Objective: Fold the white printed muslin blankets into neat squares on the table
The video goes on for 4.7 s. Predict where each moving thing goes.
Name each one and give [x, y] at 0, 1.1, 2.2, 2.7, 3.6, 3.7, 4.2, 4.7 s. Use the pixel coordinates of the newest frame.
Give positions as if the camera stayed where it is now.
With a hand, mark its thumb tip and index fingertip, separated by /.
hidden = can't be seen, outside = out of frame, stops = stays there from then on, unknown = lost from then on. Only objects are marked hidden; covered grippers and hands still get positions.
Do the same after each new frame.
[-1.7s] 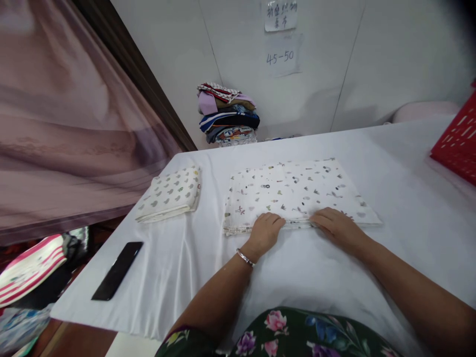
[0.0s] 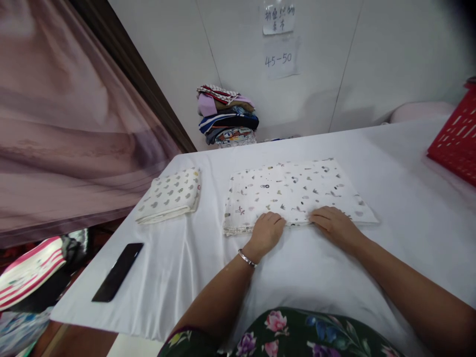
white muslin blanket with small mixed prints: [290, 192] [288, 195] [282, 194] [282, 195] [281, 195] [281, 196] [283, 196] [293, 197]
right hand: [317, 222]/[309, 221] [312, 223]/[304, 220] [335, 216]/[324, 214] [365, 215]/[376, 225] [366, 215]/[377, 219] [366, 216]/[376, 219] [371, 211]/[376, 209] [361, 216]/[354, 203]

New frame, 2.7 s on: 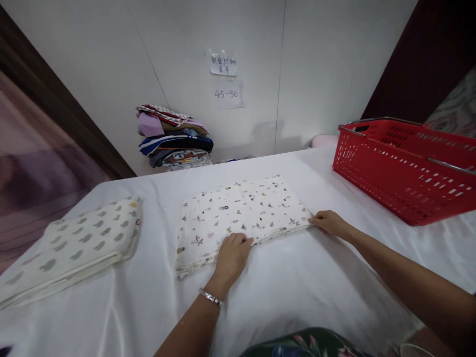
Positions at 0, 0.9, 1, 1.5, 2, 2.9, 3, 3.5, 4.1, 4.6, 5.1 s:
white muslin blanket with small mixed prints: [242, 215] [241, 215] [241, 216] [243, 216] [252, 215] [245, 219] [246, 219] [243, 221] [234, 223] [229, 221] [227, 222]
left hand: [249, 245]/[254, 242] [248, 247]/[254, 242] [248, 248]/[253, 243] [241, 251]/[251, 241] [246, 252]/[252, 246] [178, 288]/[174, 271] [183, 290]/[180, 276] [179, 282]/[182, 269] [179, 269]/[173, 263] [184, 270]/[178, 266] [183, 273]/[178, 267]
right hand: [309, 220]/[317, 226] [309, 220]/[316, 221] [309, 221]/[316, 222] [311, 216]/[314, 214] [306, 221]/[300, 212] [261, 258]/[249, 240] [244, 263]/[232, 248] [224, 269]/[213, 259] [183, 267]/[182, 266] [186, 261]/[189, 265] [184, 264]/[185, 266]

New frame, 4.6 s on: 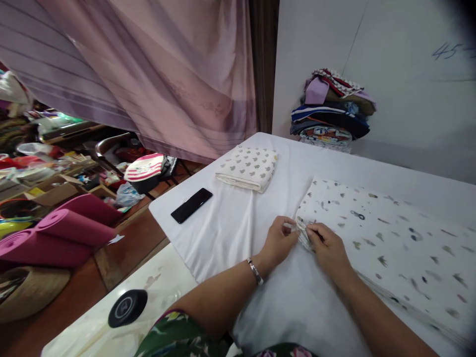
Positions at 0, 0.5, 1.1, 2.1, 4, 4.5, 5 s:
white muslin blanket with small mixed prints: [389, 237] [385, 236] [386, 238] [386, 239] [407, 255] [394, 247] [389, 243]
left hand: [298, 233]/[294, 225] [297, 235]/[296, 226] [295, 234]/[292, 224] [293, 234]/[290, 221] [292, 229]/[288, 216] stops
right hand: [308, 230]/[304, 233] [306, 230]/[302, 231] [304, 234]/[301, 232] [303, 236]/[298, 231] [373, 290]/[361, 272] outside outside

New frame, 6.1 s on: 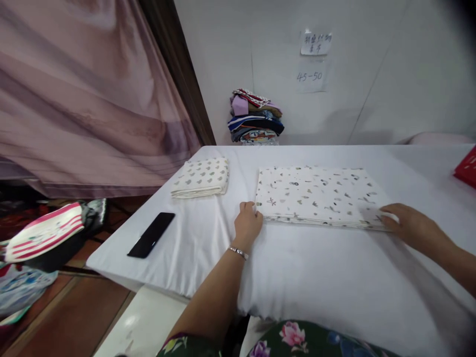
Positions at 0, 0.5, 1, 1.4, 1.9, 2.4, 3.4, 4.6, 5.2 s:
left hand: [256, 213]/[255, 205] [285, 218]/[285, 215] [286, 215]/[284, 218] [287, 217]/[285, 220] [289, 219]/[286, 219] [288, 217]/[284, 220] [288, 219]/[286, 219] [277, 219]/[286, 216] [278, 220]/[283, 222]
right hand: [381, 218]/[379, 213] [307, 218]/[302, 218] [307, 218]/[301, 217] [308, 220]/[302, 219] [307, 218]/[302, 219] [308, 219]/[303, 219] [306, 220]/[303, 219] [311, 222]/[299, 218] [311, 222]/[299, 222]

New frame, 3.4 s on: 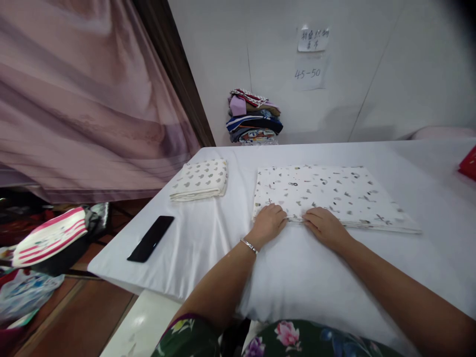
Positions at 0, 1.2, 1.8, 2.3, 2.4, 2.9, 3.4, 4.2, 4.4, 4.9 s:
white muslin blanket with small mixed prints: [318, 194] [317, 194] [316, 193] [313, 192] [314, 192] [312, 191] [309, 190] [305, 192] stops
left hand: [287, 220]/[284, 220] [276, 221]/[285, 218] [276, 221]/[281, 224] [276, 222]/[281, 223] [275, 223]/[280, 224] [274, 224]/[280, 223] [272, 224]/[279, 222] [268, 224]/[279, 220] stops
right hand: [305, 221]/[302, 220] [310, 223]/[298, 219] [310, 223]/[298, 224] [284, 206]/[277, 196] [280, 200]/[276, 190] [275, 181]/[276, 174] [261, 179]/[263, 172] [303, 176]/[307, 168] [312, 177]/[316, 170] [342, 180]/[346, 174]

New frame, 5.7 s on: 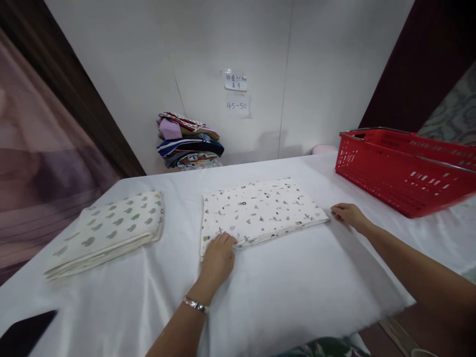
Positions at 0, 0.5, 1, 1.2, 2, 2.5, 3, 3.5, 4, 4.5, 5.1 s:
white muslin blanket with small mixed prints: [257, 209] [258, 209] [257, 209] [257, 208] [258, 209] [260, 206] [256, 158] [262, 193] [269, 214] [271, 214] [272, 218]
left hand: [226, 252]/[236, 245] [226, 251]/[236, 245] [227, 250]/[237, 244] [227, 251]/[237, 245] [222, 253]/[234, 242] [217, 251]/[231, 241] [205, 142]/[210, 141] [225, 218]/[233, 215] [230, 261]/[240, 254] [232, 264]/[241, 257] [241, 260]/[249, 253]
right hand: [330, 208]/[330, 212] [320, 216]/[332, 221] [320, 213]/[331, 218] [320, 214]/[332, 219] [321, 213]/[325, 211] [325, 206]/[323, 198] unknown

